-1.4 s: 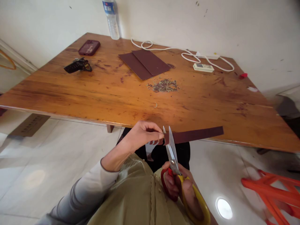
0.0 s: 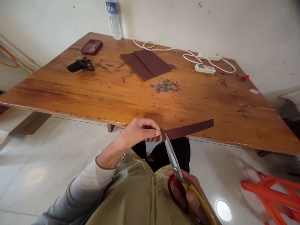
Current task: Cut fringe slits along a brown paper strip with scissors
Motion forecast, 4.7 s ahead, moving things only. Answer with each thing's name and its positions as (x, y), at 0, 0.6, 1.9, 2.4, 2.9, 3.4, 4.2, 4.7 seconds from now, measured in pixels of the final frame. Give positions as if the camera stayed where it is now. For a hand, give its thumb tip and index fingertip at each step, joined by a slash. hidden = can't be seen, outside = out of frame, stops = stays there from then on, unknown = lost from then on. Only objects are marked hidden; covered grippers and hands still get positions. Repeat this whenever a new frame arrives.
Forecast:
scissors with red and yellow handles: (179, 176) (178, 177) (181, 179) (188, 181) (194, 181) (193, 178) (188, 176) (179, 170)
brown paper strip: (182, 131) (183, 134) (183, 143) (181, 144) (182, 142) (185, 141) (179, 111) (173, 116)
left hand: (162, 135)/(159, 136) (161, 135)/(159, 138) (158, 138)/(158, 144) (158, 139)/(158, 145) (163, 138)/(162, 144) (165, 138)/(162, 143) (167, 124)/(163, 126) (167, 128)/(164, 127)
right hand: (191, 191)/(167, 175) (184, 193)/(167, 181) (188, 193)/(169, 183) (190, 189)/(177, 186) (193, 190)/(187, 190) (189, 185)/(188, 188) (195, 189)/(173, 173) (177, 174)/(167, 168)

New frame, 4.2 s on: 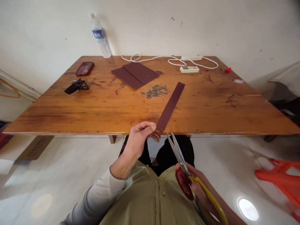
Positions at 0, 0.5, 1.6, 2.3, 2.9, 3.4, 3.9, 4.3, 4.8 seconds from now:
scissors with red and yellow handles: (187, 173) (178, 168) (173, 162) (173, 161) (173, 163) (173, 163) (172, 163) (173, 158) (174, 142)
brown paper strip: (167, 113) (163, 119) (167, 116) (168, 117) (172, 117) (168, 120) (174, 121) (173, 122) (172, 104)
left hand: (159, 127)/(156, 129) (159, 130)/(157, 130) (162, 133)/(159, 133) (163, 132)/(159, 133) (161, 132)/(159, 134) (161, 133)/(158, 137) (159, 132)/(158, 135) (159, 129)/(155, 127) (159, 113)/(157, 117)
right hand: (193, 183)/(174, 173) (176, 172)/(168, 169) (174, 166)/(162, 160) (178, 166)/(163, 163) (179, 166)/(163, 165) (179, 168)/(163, 165) (180, 166)/(163, 167) (181, 160)/(164, 164) (180, 144)/(164, 147)

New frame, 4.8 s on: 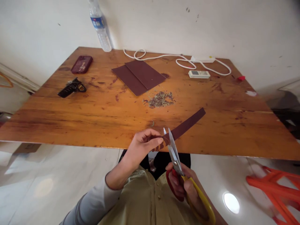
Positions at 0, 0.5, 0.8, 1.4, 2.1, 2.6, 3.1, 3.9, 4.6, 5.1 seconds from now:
scissors with red and yellow handles: (179, 171) (179, 165) (182, 168) (189, 172) (198, 181) (203, 184) (205, 186) (207, 187) (208, 188) (209, 190)
brown paper strip: (181, 129) (185, 124) (188, 128) (191, 132) (186, 130) (193, 133) (190, 137) (194, 143) (183, 144) (186, 149)
left hand: (165, 138)/(162, 141) (165, 132)/(162, 138) (167, 133)/(164, 139) (164, 135)/(163, 139) (170, 135)/(166, 138) (170, 136)/(169, 137) (171, 139)/(170, 140) (171, 140)/(171, 145) (169, 138)/(171, 143) (166, 141)/(168, 149)
right hand: (186, 181)/(166, 172) (192, 176)/(166, 170) (197, 177)/(170, 175) (200, 182)/(175, 176) (218, 193)/(183, 183) (225, 195)/(188, 189) (224, 197)/(192, 194) (231, 206)/(195, 189) (221, 209)/(192, 193) (225, 209)/(193, 189)

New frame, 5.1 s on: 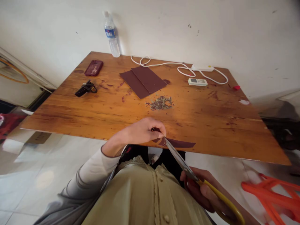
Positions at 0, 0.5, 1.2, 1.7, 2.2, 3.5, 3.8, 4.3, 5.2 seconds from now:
scissors with red and yellow handles: (193, 176) (190, 172) (183, 143) (183, 148) (178, 153) (174, 150) (175, 150) (174, 150) (172, 146)
brown paper strip: (176, 143) (175, 142) (175, 121) (167, 107) (170, 122) (177, 123) stops
small paper scrap: hidden hidden hidden hidden hidden (160, 119) (161, 119) (162, 118) (167, 122)
left hand: (162, 136)/(163, 142) (160, 133)/(160, 140) (159, 114)/(160, 120) (157, 112)/(157, 113) (158, 129)/(157, 130) (160, 121)/(158, 122) (162, 122)/(160, 122) (162, 118)/(158, 119) (167, 121)/(163, 121)
right hand: (201, 188)/(182, 177) (193, 178)/(179, 180) (178, 147)/(179, 150) (176, 153)/(177, 151) (178, 151)/(168, 154) (178, 153)/(164, 152) (172, 154)/(166, 151) (172, 156)/(165, 149) (175, 145)/(164, 147)

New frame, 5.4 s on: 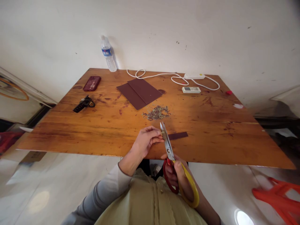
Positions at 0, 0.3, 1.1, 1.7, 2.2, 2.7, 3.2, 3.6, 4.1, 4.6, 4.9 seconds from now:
scissors with red and yellow handles: (172, 159) (171, 159) (171, 159) (172, 159) (172, 159) (171, 158) (174, 156) (175, 156) (175, 156) (178, 157) (178, 156)
brown paper strip: (172, 137) (172, 137) (172, 137) (172, 137) (172, 137) (172, 137) (172, 137) (168, 137) (168, 136) (166, 144) (167, 147)
left hand: (163, 133)/(159, 133) (163, 131)/(159, 132) (163, 131)/(159, 132) (163, 131)/(159, 131) (164, 132)/(160, 132) (164, 132)/(161, 133) (157, 125)/(153, 133) (152, 142)/(152, 139) (154, 137)/(158, 139) (148, 144)/(152, 147) (153, 148)/(154, 152)
right hand: (173, 158)/(163, 160) (177, 162)/(163, 161) (176, 162)/(163, 160) (175, 159)/(163, 160) (173, 159)/(163, 160) (171, 160)/(162, 159) (177, 155)/(165, 156) (177, 154)/(166, 156) (177, 156)/(167, 157) stops

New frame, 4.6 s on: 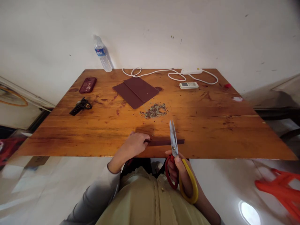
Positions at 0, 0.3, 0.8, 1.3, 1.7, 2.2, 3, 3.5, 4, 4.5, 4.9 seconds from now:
scissors with red and yellow handles: (175, 154) (176, 154) (177, 154) (178, 155) (180, 154) (179, 166) (176, 177) (174, 179) (180, 180) (183, 180) (182, 177)
brown paper strip: (162, 142) (164, 146) (153, 114) (157, 118) (165, 124) (160, 145) (160, 159) (157, 159) (157, 160) (158, 159) (156, 156)
left hand: (146, 143)/(151, 146) (152, 147)/(153, 151) (143, 119)/(145, 123) (146, 121)/(149, 125) (162, 131)/(157, 128) (164, 147)/(156, 143) (167, 168)/(161, 159) (166, 175)/(161, 170) (168, 183)/(162, 176) (169, 183)/(164, 176) (167, 176)/(164, 174)
right hand: (174, 154)/(167, 154) (174, 154)/(167, 154) (173, 154)/(167, 154) (175, 156)/(169, 155) (178, 157)/(171, 153) (169, 168)/(170, 160) (164, 180)/(166, 187) (164, 182)/(165, 184) (168, 180)/(169, 174) (170, 179)/(173, 173) (168, 176)/(173, 170)

